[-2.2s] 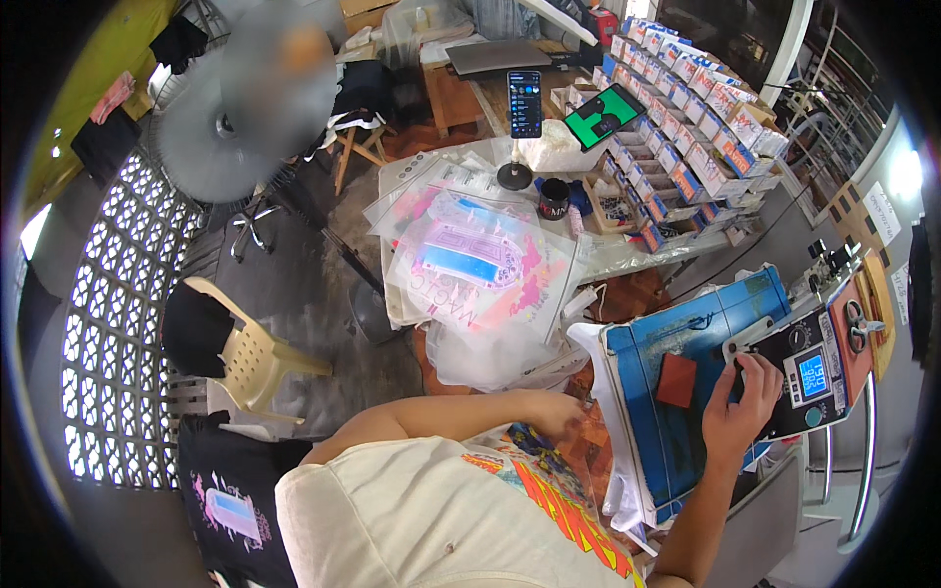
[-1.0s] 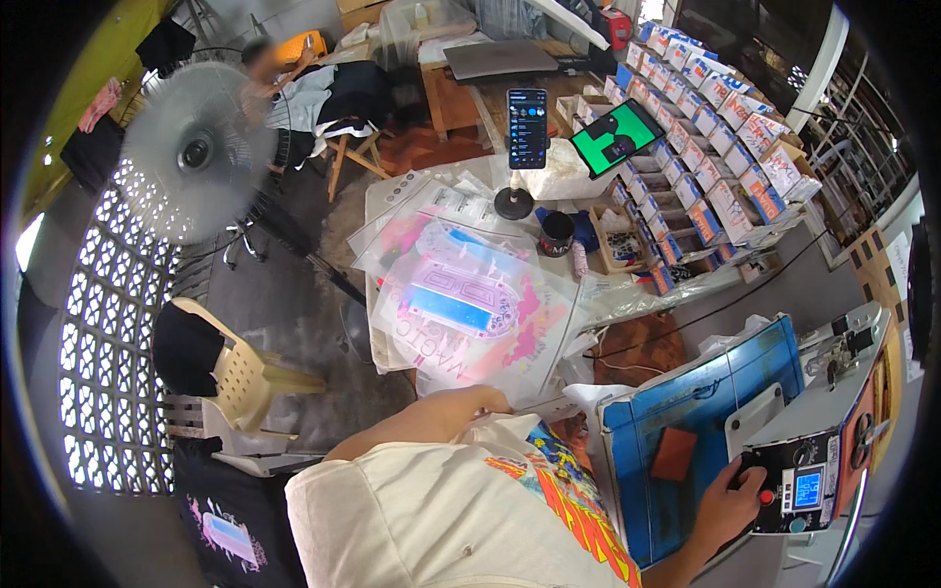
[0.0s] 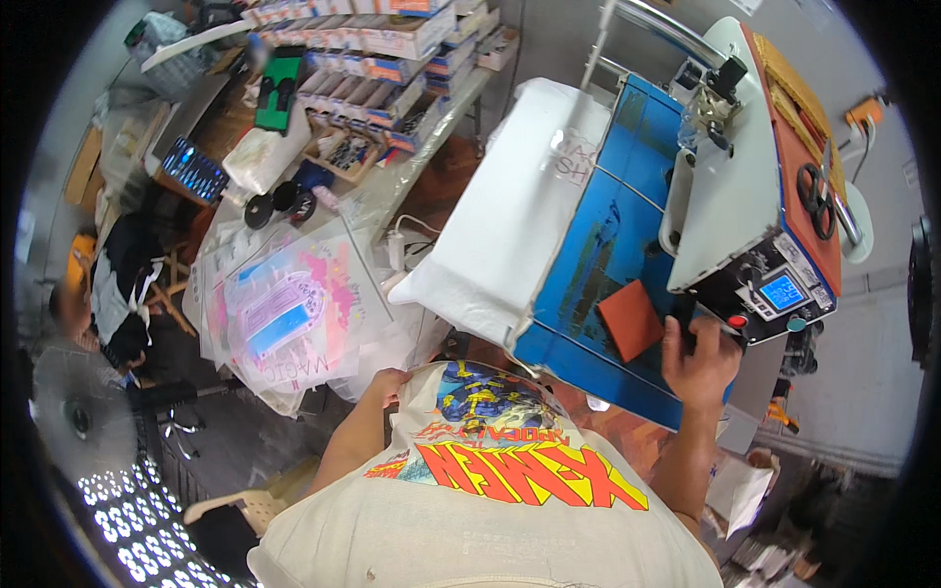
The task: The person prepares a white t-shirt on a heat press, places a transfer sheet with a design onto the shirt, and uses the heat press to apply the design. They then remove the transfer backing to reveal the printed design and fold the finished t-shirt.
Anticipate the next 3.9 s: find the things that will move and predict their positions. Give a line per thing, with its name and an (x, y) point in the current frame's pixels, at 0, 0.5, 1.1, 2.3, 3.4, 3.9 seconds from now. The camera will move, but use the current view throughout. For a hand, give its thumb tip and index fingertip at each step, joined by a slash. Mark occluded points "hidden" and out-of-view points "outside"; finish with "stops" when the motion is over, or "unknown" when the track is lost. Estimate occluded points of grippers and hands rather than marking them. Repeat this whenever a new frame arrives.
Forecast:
blue heat press head with control box: (679, 243) (767, 292) (776, 312) (778, 334) stops
white Magic Shop t-shirt: (507, 213) (507, 213) (507, 213) (676, 553) (562, 381) (512, 362)
left hand: (412, 373)/(413, 376) (398, 266)/(402, 269) (499, 76)/(483, 59) (708, 451)/(735, 442) (590, 269)/(616, 257) (544, 284)/(576, 265)
right hand: (671, 317)/(691, 332) (775, 355)/(779, 373) (770, 384)/(793, 397) outside (586, 552)/(592, 540) (524, 548)/(513, 539)

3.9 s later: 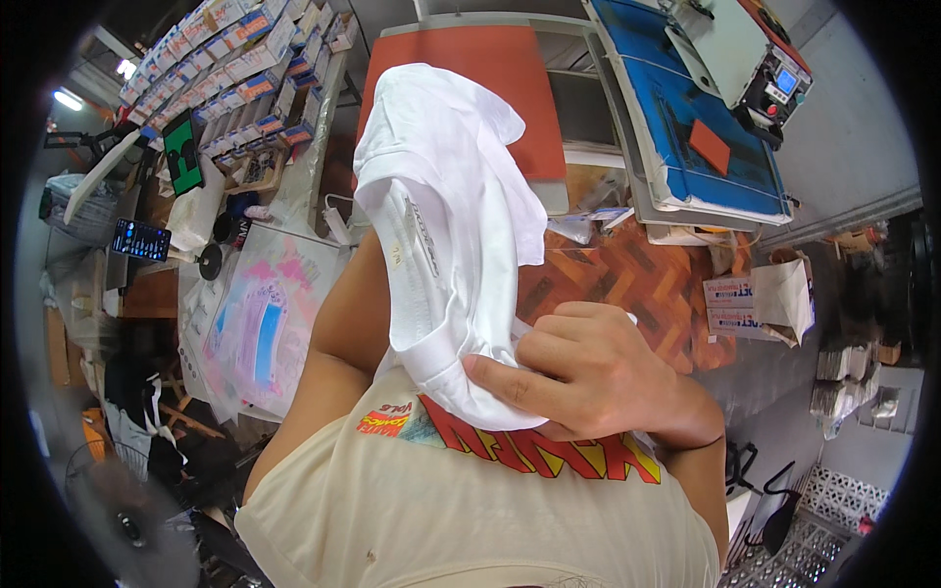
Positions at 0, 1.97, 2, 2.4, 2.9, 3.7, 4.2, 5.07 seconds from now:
white Magic Shop t-shirt: (448, 235) (465, 273) (466, 275) (470, 281) (490, 244) (411, 424) (451, 495) (425, 470)
small clear transfer film: hidden hidden hidden hidden hidden hidden outside (405, 573)
left hand: (417, 131)/(446, 112) (480, 278)/(489, 248) (486, 281)/(497, 248) (506, 310)/(512, 303) (452, 340)/(474, 324) (401, 476)/(398, 449) outside outside/(404, 566)
right hand: (526, 395)/(478, 361) (513, 388)/(508, 366) (515, 387)/(509, 362) (574, 394)/(576, 342) (557, 298)/(562, 228) (438, 486)/(412, 474) (478, 572)/outside (393, 565)/(387, 583)

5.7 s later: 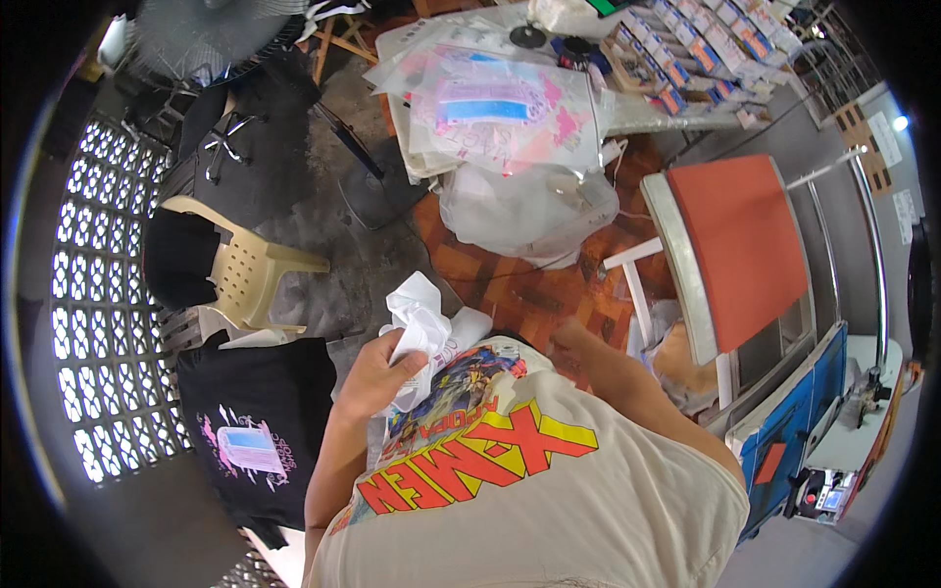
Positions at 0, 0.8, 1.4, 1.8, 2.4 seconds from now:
white Magic Shop t-shirt: (423, 335) (444, 326) (491, 334) (588, 321) (532, 322)
left hand: (422, 353)/(421, 342) (376, 336)/(374, 324) (398, 263)/(401, 246) (498, 62)/(499, 52) (447, 274)/(452, 265)
right hand: (549, 314)/(548, 308) (505, 313)/(509, 307) (650, 416)/(658, 410) (786, 433)/(798, 433) (569, 418)/(579, 420)

